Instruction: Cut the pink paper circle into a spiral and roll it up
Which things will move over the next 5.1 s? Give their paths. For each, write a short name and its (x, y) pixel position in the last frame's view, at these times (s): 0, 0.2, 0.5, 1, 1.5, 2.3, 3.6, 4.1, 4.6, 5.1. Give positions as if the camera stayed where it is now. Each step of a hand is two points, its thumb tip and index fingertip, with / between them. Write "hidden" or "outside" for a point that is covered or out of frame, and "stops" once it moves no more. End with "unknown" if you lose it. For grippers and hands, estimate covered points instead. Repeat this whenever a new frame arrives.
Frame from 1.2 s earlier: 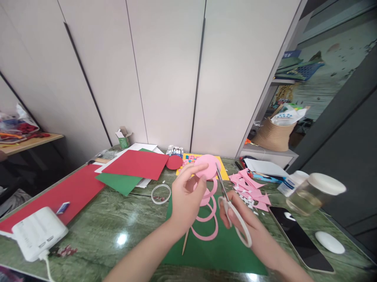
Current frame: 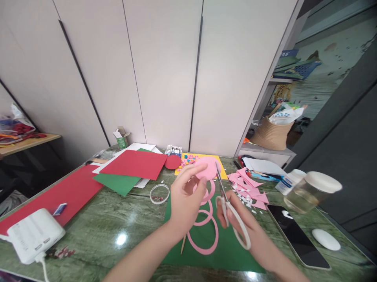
pink paper spiral: (209, 193) (208, 194) (205, 195) (207, 197) (206, 197) (208, 201) (206, 202) (207, 203) (205, 202) (208, 204)
left hand: (205, 179)/(208, 168) (203, 178)/(206, 169) (201, 176)/(203, 165) (204, 178)/(204, 165) (203, 177)/(205, 167) (204, 177)/(204, 164) (203, 177)/(202, 162) (204, 178)/(207, 169) (202, 175)/(204, 166) (205, 178)/(207, 166)

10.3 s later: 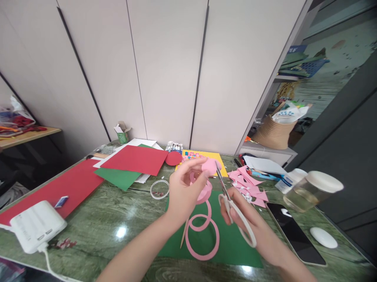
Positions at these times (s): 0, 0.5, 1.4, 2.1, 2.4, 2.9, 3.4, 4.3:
white-handled scissors: (230, 203) (229, 202) (230, 203) (228, 203) (229, 202) (230, 203) (228, 204) (237, 205)
left hand: (208, 172)/(206, 161) (205, 168)/(203, 159) (208, 172)/(208, 162) (201, 167)/(202, 160) (205, 170)/(204, 159) (206, 171)/(207, 159) (201, 167)/(203, 161) (197, 163)/(200, 159)
right hand: (227, 205)/(230, 215) (228, 207)/(230, 217) (229, 206)/(231, 216) (227, 206)/(228, 215) (228, 206)/(229, 215) (229, 206)/(229, 214) (228, 207)/(228, 215) (237, 211)/(240, 214)

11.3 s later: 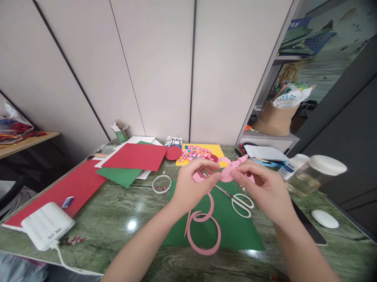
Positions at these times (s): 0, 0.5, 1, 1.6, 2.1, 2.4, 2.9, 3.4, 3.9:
pink paper spiral: (210, 199) (211, 198) (209, 200) (209, 204) (219, 221) (225, 239) (212, 230) (211, 229) (208, 229)
left hand: (221, 174)/(220, 170) (220, 174)/(221, 172) (217, 171)/(214, 178) (216, 171)/(212, 177) (225, 196)/(220, 199) (224, 238)/(218, 238) (206, 240)/(203, 246) (208, 236)/(205, 242) (207, 208)/(204, 217)
right hand: (233, 173)/(232, 179) (232, 170)/(231, 177) (227, 176)/(226, 179) (252, 172)/(247, 168) (308, 227)/(319, 233) (317, 221)/(320, 230) (305, 219)/(314, 225) (286, 222)/(283, 217) (220, 223)/(210, 220)

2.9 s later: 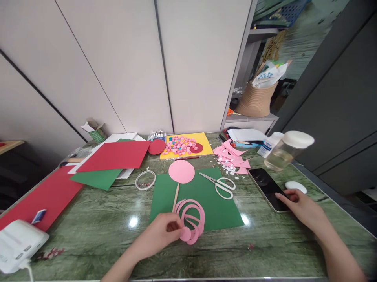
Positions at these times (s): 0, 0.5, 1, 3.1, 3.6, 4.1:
pink paper spiral: (191, 219) (188, 220) (181, 221) (190, 212) (191, 207) (191, 206)
left hand: (184, 230)/(183, 236) (184, 227)/(182, 233) (182, 200)/(180, 209) (182, 196)/(182, 197) stops
right hand: (277, 193)/(285, 196) (258, 200)/(257, 195) (193, 213)/(183, 213) (299, 195)/(302, 191) (280, 184)/(277, 179) (281, 185)/(280, 179)

